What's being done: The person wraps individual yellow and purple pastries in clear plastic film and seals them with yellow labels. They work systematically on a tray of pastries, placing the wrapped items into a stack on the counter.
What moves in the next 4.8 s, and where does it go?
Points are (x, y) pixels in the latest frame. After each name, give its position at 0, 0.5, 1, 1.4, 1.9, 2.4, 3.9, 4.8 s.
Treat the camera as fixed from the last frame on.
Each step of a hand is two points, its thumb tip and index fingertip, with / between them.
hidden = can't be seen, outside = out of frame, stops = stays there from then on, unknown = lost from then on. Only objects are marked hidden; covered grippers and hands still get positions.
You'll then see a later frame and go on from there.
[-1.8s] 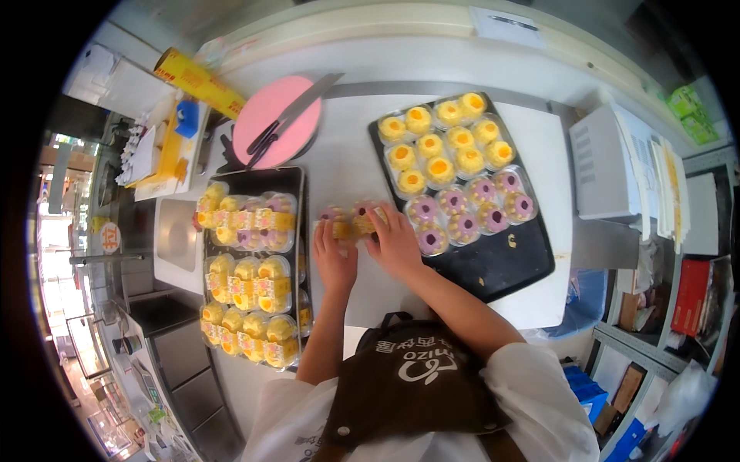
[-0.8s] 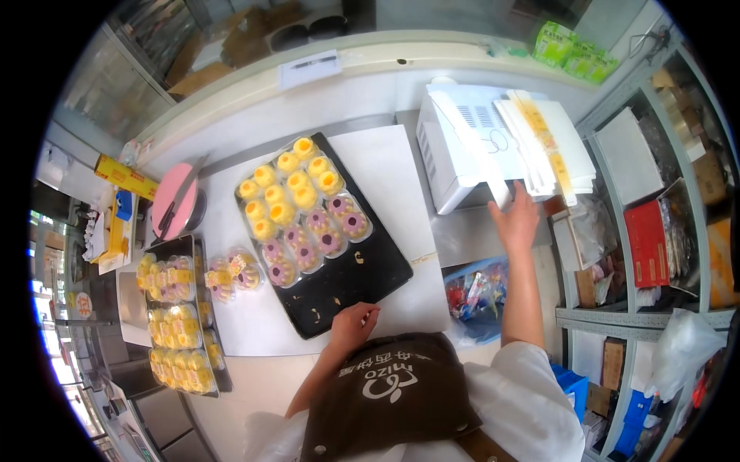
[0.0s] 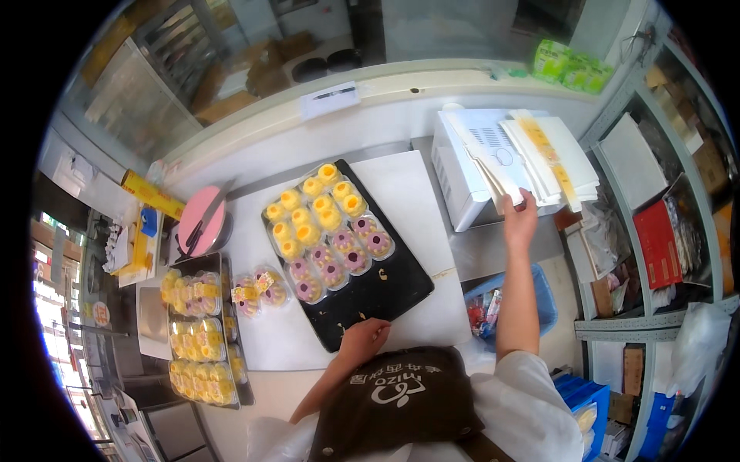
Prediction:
yellow and white paper label strip: (491, 165) (464, 163) (302, 316) (333, 319) (333, 342) (338, 337) (335, 315) (345, 317)
left hand: (388, 330)/(387, 326) (371, 325)/(373, 316) (227, 326)/(254, 287) (281, 310)/(288, 318) (278, 303)/(294, 315) (319, 309)/(318, 322) (326, 315)/(329, 312) (331, 315)/(338, 323)
right hand: (506, 196)/(519, 193) (495, 211)/(502, 199) (393, 313)/(384, 295) (388, 301)/(376, 281) (380, 321)/(376, 310) (364, 328)/(349, 300) (359, 318)/(358, 323) (357, 328)/(365, 327)

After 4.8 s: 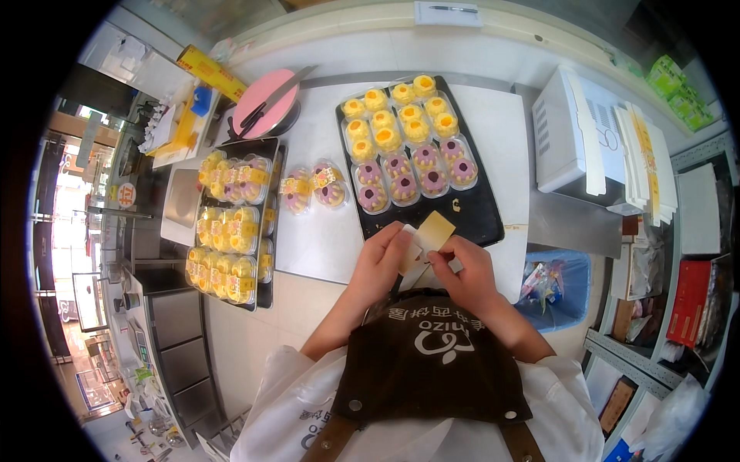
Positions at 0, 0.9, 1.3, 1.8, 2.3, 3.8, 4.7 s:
left hand: (406, 233)/(410, 244) (403, 236)/(409, 241) (404, 239)/(407, 242) (407, 236)/(407, 243) (405, 233)/(407, 242) (416, 237)/(419, 233) (418, 258)/(423, 229)

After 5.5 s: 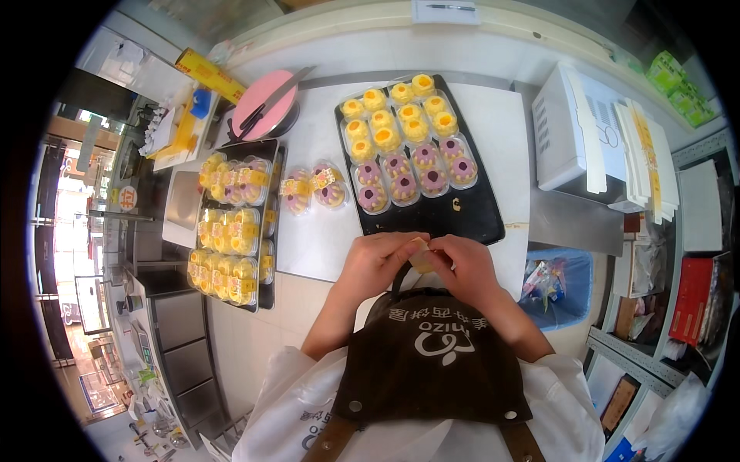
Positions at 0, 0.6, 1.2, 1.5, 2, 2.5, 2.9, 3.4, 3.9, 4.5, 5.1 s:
yellow and white paper label strip: (421, 255) (418, 239) (417, 259) (400, 257) (431, 250) (424, 269) (426, 266) (438, 268) (414, 271) (361, 233) (382, 245)
left hand: (415, 245)/(419, 237) (418, 245)/(411, 207) (406, 257)/(418, 232) (390, 240)/(398, 232) (420, 260)/(431, 229) (419, 256)/(416, 248) (402, 249)/(401, 257) (430, 275)/(426, 269) (398, 265)/(400, 269) (349, 230)/(358, 229) (377, 241)/(386, 243)
right hand: (427, 259)/(432, 251) (427, 270)/(430, 260) (431, 266)/(433, 250) (426, 275)/(423, 252) (432, 260)/(427, 252) (421, 273)/(418, 250) (451, 274)/(441, 228) (449, 262)/(441, 217) (422, 249)/(411, 231) (409, 215)/(415, 193) (396, 195)/(407, 166)

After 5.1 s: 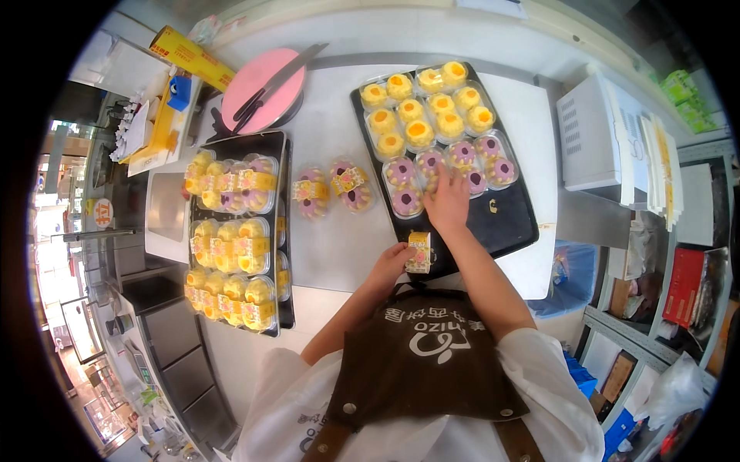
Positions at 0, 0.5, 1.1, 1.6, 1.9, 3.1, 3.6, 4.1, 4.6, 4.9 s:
yellow and white paper label strip: (419, 252) (420, 253) (420, 246) (433, 240) (436, 241) (448, 220) (448, 217) (449, 223) (451, 234) (472, 228)
clear box of purple pastries: (434, 171) (439, 184) (458, 216) (462, 237) (457, 243) (453, 229) (452, 233) (451, 236) (452, 234) (471, 229)
left hand: (414, 248)/(421, 248) (414, 251)/(420, 251) (410, 239)/(415, 239) (420, 232)/(424, 228) (415, 230)/(420, 220) (440, 244)/(425, 225) (429, 235)/(421, 212) (430, 240)/(423, 219) (435, 252)/(428, 232) (454, 245)/(447, 225)
right hand: (428, 194)/(442, 164) (432, 209)/(452, 167) (462, 239)/(465, 199) (480, 253)/(468, 217) (475, 256)/(459, 225) (458, 250)/(465, 212) (468, 232)/(461, 202) (464, 232)/(462, 212) (468, 240)/(465, 220) (487, 234)/(485, 213)

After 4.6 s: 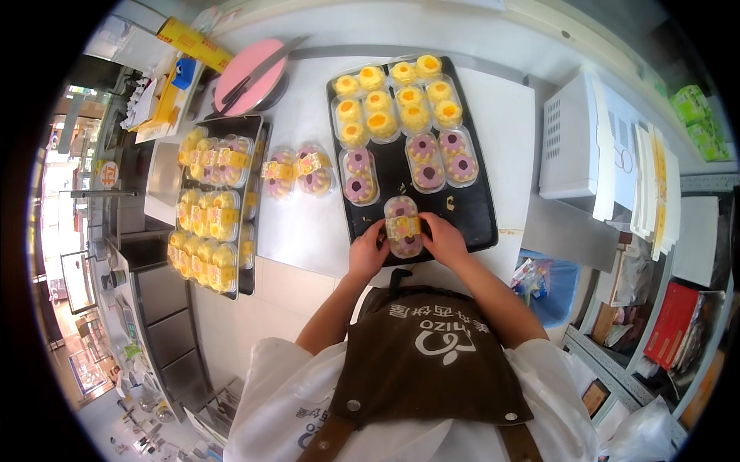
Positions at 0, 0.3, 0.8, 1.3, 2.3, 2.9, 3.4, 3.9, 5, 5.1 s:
yellow and white paper label strip: (402, 226) (423, 222) (430, 226) (380, 232) (306, 233) stops
clear box of purple pastries: (404, 226) (423, 224) (430, 227) (380, 233) (309, 232) stops
yellow and white paper label strip: (605, 148) (605, 148) (605, 148) (605, 148) (605, 148) (596, 140) (606, 147) (493, 178) (476, 308) (482, 309)
left hand: (388, 242)/(383, 222) (407, 238)/(402, 218) (412, 241)/(408, 220) (366, 250)/(358, 229) (295, 247)/(290, 229) (312, 224)/(313, 215) (379, 229)/(381, 221) (390, 210)/(394, 191) (418, 259)/(422, 259) (426, 270)/(429, 271)
right hand: (422, 235)/(421, 215) (443, 232)/(443, 210) (451, 236)/(450, 214) (402, 239)/(398, 218) (329, 239)/(322, 221) (585, 197)/(605, 189) (602, 206)/(614, 199) (528, 213)/(528, 207) (479, 283)/(476, 274) (485, 279)/(485, 270)

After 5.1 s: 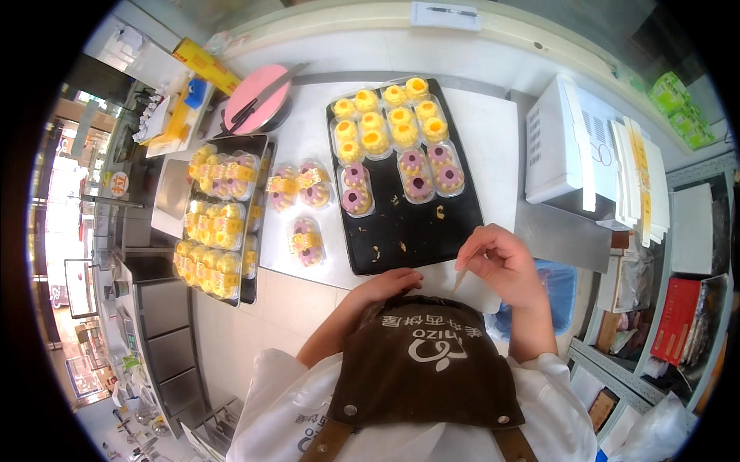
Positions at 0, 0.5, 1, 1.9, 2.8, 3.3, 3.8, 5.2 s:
yellow and white paper label strip: (459, 281) (475, 258) (478, 280) (464, 288) (453, 284) (433, 274) (434, 277) (429, 238)
left hand: (418, 275)/(422, 278) (431, 288)/(439, 271) (418, 269)/(421, 267) (447, 289)/(451, 274) (417, 261)/(424, 262) (420, 245)/(425, 253) (430, 263)/(427, 267) (406, 226)/(406, 238)
right hand: (465, 263)/(464, 252) (516, 237)/(502, 214) (532, 229)/(519, 212) (501, 278)/(487, 260) (459, 248)/(451, 234) (431, 269)/(431, 236) (420, 289)/(420, 234) (436, 257)/(439, 253)

